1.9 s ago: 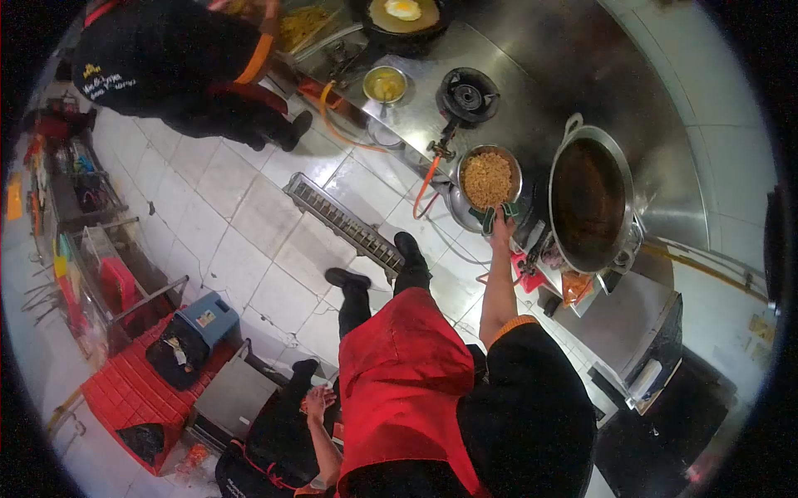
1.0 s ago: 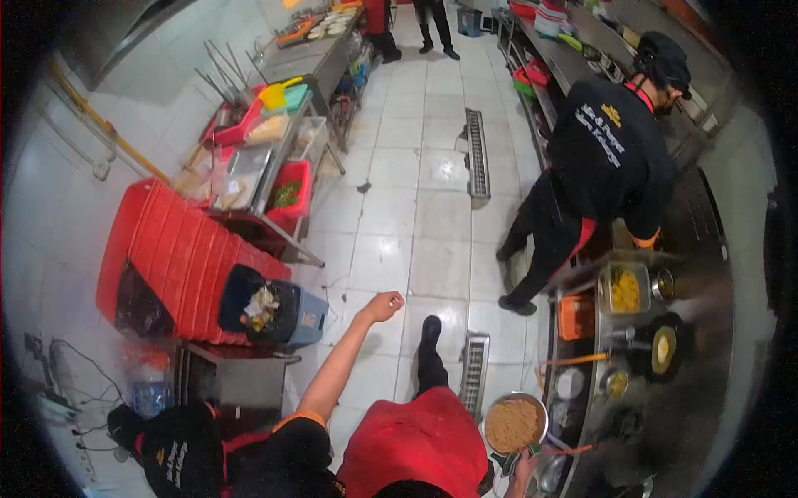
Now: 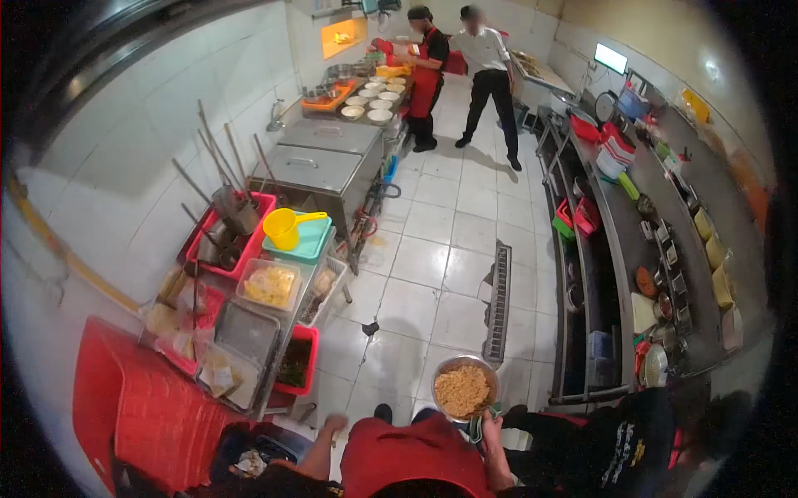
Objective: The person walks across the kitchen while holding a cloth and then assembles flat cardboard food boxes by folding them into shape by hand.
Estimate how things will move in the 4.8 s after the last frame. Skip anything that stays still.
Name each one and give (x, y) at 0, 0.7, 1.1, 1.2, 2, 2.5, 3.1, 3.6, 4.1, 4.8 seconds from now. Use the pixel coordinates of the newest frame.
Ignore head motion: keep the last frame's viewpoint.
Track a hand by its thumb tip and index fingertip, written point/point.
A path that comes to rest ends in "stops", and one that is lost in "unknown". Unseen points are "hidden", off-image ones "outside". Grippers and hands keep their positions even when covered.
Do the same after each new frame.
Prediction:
steel bowl of minced meat: (464, 388) (480, 246) (469, 192) (470, 173) (457, 125) (425, 108) hidden hidden hidden hidden
green cloth: (484, 421) (494, 269) (482, 209) (483, 186) (470, 130) (438, 110) hidden hidden (427, 106) (424, 88)
left hand: (352, 413)/(348, 413) (365, 338)/(362, 344) (386, 258)/(380, 264) (393, 217)/(388, 221) (408, 177)/(409, 180) (421, 146)/(421, 149) (460, 133)/(459, 137) (452, 129)/(451, 132) (425, 108)/(425, 112) (418, 87)/(417, 89)
right hand: (485, 409)/(489, 408) (498, 258)/(499, 260) (485, 199)/(489, 203) (484, 177)/(489, 181) (469, 125)/(471, 128) (435, 107)/(436, 110) (408, 107)/(407, 108) (409, 108)/(407, 112) (432, 103)/(423, 102) (434, 82)/(426, 86)

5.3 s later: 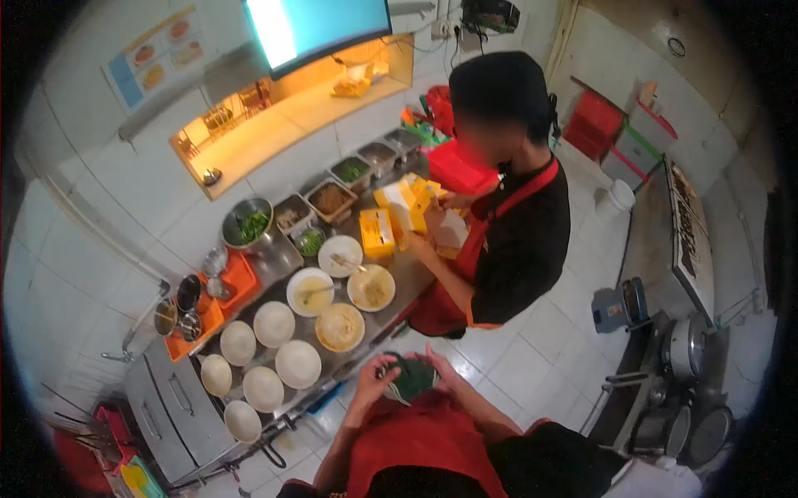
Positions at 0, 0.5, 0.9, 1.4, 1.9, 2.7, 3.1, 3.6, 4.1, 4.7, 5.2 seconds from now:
green cloth: (409, 376) (383, 377) (364, 357) (346, 377) (383, 379) (371, 373) (392, 384) (361, 376) (343, 399) (334, 373) (345, 348)
left hand: (399, 371)/(395, 362) (371, 377)/(362, 362) (344, 378)/(341, 372) (321, 365)/(344, 360) (364, 384)/(363, 377) (362, 369)/(371, 370) (366, 388)/(360, 393) (346, 375)/(352, 376) (324, 385)/(330, 389) (313, 380)/(316, 374) (339, 353)/(344, 347)
right hand: (429, 345)/(404, 357) (399, 368)/(388, 355) (372, 358)/(363, 338) (358, 376)/(352, 363) (389, 380)/(396, 376) (383, 381)/(383, 371) (398, 381)/(401, 376) (371, 377)/(368, 369) (383, 314)/(386, 313) (337, 378)/(337, 369) (355, 371)/(353, 361)

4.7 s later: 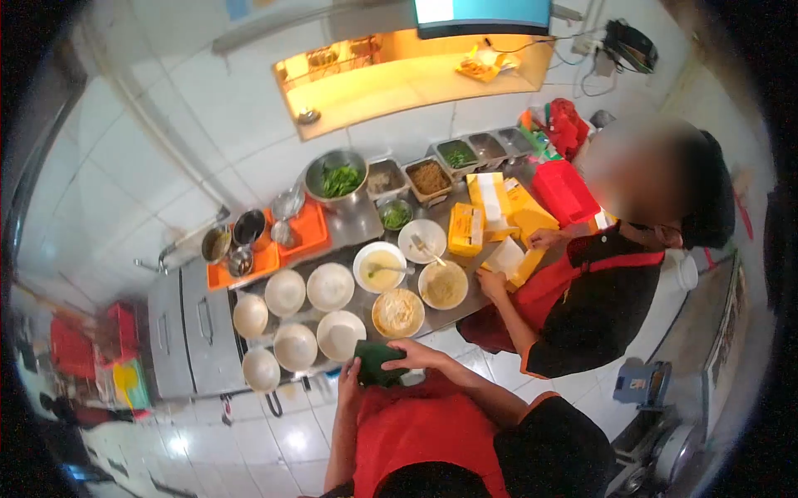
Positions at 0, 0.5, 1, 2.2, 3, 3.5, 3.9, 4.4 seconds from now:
green cloth: (379, 362) (403, 344) (433, 367) (440, 373) (443, 375) (441, 377) (441, 367) (409, 358)
cream-white serving bowl: (340, 336) (340, 336) (340, 336) (330, 293) (341, 332) stops
left hand: (355, 362)/(358, 355) (394, 347)/(400, 341) (385, 353)/(390, 360) (332, 312)/(327, 306) (340, 349)/(340, 342) (335, 357)/(343, 351) (345, 364)/(351, 362) (385, 342)/(405, 341)
right hand: (383, 371)/(385, 360) (406, 374)/(408, 362) (435, 379)/(442, 361) (445, 380)/(447, 368) (443, 382)/(453, 375) (442, 385)/(450, 378) (440, 376)/(450, 367) (426, 366)/(429, 355)

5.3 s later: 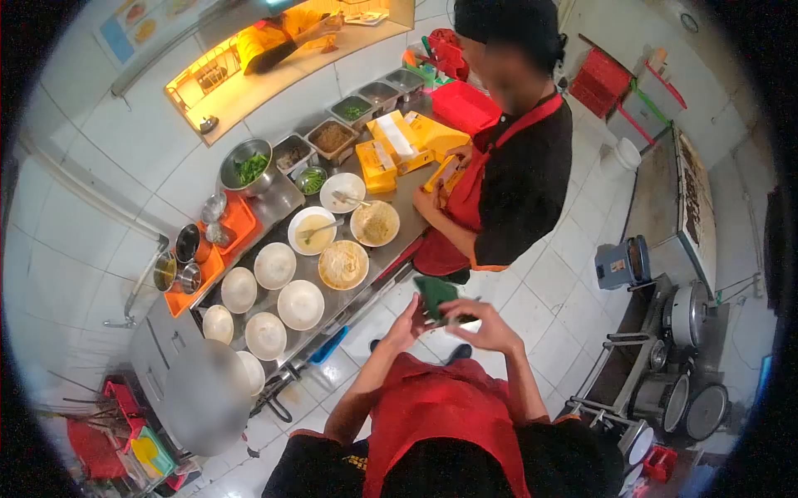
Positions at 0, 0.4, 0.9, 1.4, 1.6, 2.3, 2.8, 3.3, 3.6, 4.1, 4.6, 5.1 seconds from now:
green cloth: (438, 299) (559, 322) (637, 328) (632, 226) (613, 212) (607, 130) (590, 111) (568, 80) (545, 71) (531, 78) stops
white ceramic bowl: hidden (496, 50) (496, 50) (496, 50) (496, 50) (496, 50) (496, 50) (496, 50) (496, 50) (492, 50) (494, 49) (488, 26)
left hand: (413, 293)/(438, 296) (551, 309)/(565, 315) (640, 319)/(642, 314) (622, 213)/(636, 220) (607, 196)/(618, 203) (592, 126)/(597, 130) (599, 105)/(595, 97) (554, 76)/(561, 79) (543, 66)/(538, 69) (525, 71)/(519, 77) stops
right hand: (450, 328)/(449, 317) (577, 323)/(579, 310) (635, 342)/(633, 327) (644, 233)/(647, 218) (631, 217)/(632, 212) (622, 128)/(614, 120) (591, 118)/(581, 113) (574, 77)/(570, 71) (555, 63)/(551, 59) (496, 47)/(504, 53) (493, 42)/(493, 44) (488, 21)/(489, 21)

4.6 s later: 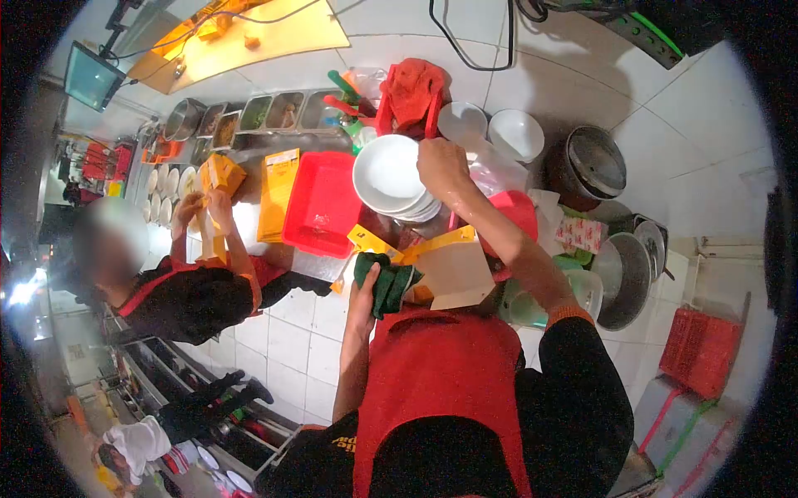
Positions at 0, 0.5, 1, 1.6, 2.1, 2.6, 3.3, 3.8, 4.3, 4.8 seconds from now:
green cloth: (384, 283) (385, 282) (379, 285) (365, 296) (360, 290) (309, 287) (347, 306) (347, 292) (337, 287) (335, 288)
white ceramic bowl: (389, 173) (436, 116) (507, 138) (519, 136) (490, 147) stops
yellow and white cardboard food box: (445, 269) (445, 269) (445, 269) (445, 269) (445, 269) (448, 266) (455, 248) (435, 247) (417, 241) (419, 235)
left hand: (375, 265)/(380, 260) (373, 263)/(380, 260) (365, 266)/(374, 263) (350, 280)/(360, 277) (346, 273)/(355, 269) (297, 274)/(304, 270) (349, 282)/(362, 276) (355, 274)/(352, 262) (356, 276)/(349, 260) (346, 274)/(346, 265)
right hand: (424, 157)/(429, 161) (475, 104)/(487, 109) (494, 96)/(498, 95) (488, 122)/(495, 117) (517, 194)/(525, 187) (474, 262)/(483, 253) (522, 230)/(519, 217) (502, 228)/(502, 218) (488, 219)/(484, 210) (517, 207)/(493, 196)

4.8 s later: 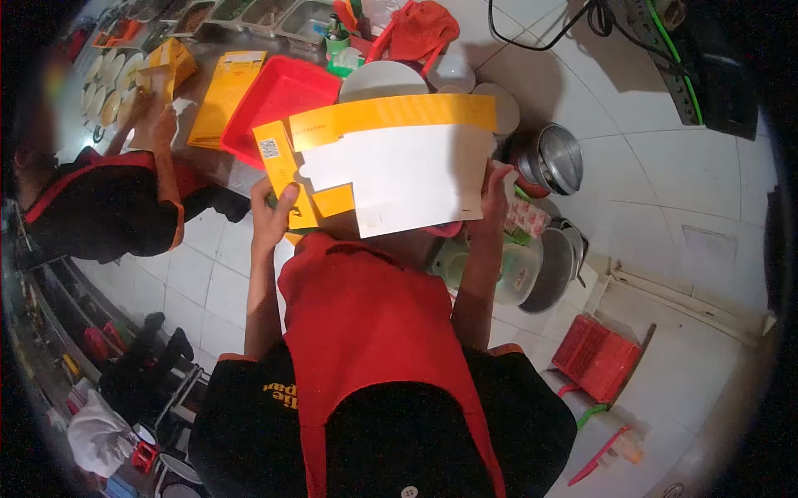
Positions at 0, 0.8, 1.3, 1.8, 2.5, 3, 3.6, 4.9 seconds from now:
green cloth: (276, 202) (289, 257) (264, 293) (292, 385) (342, 385) (352, 343) (335, 353) (257, 386)
yellow and white cardboard food box: (383, 163) (316, 182) (256, 256) (277, 382) (301, 352) (307, 360) hidden hidden
left hand: (294, 186)/(293, 177) (257, 222)/(265, 220) (261, 282)/(258, 279) (293, 382)/(288, 380) (337, 387)/(340, 386) (352, 345)/(354, 340) (335, 355)/(338, 348) (274, 419)/(266, 407)
right hand: (504, 164)/(474, 148) (389, 161)/(378, 145) (283, 265)/(260, 239) (302, 383)/(270, 404) (297, 357)/(293, 353) (316, 365)/(307, 366) (328, 364)/(327, 371) (247, 382)/(252, 383)

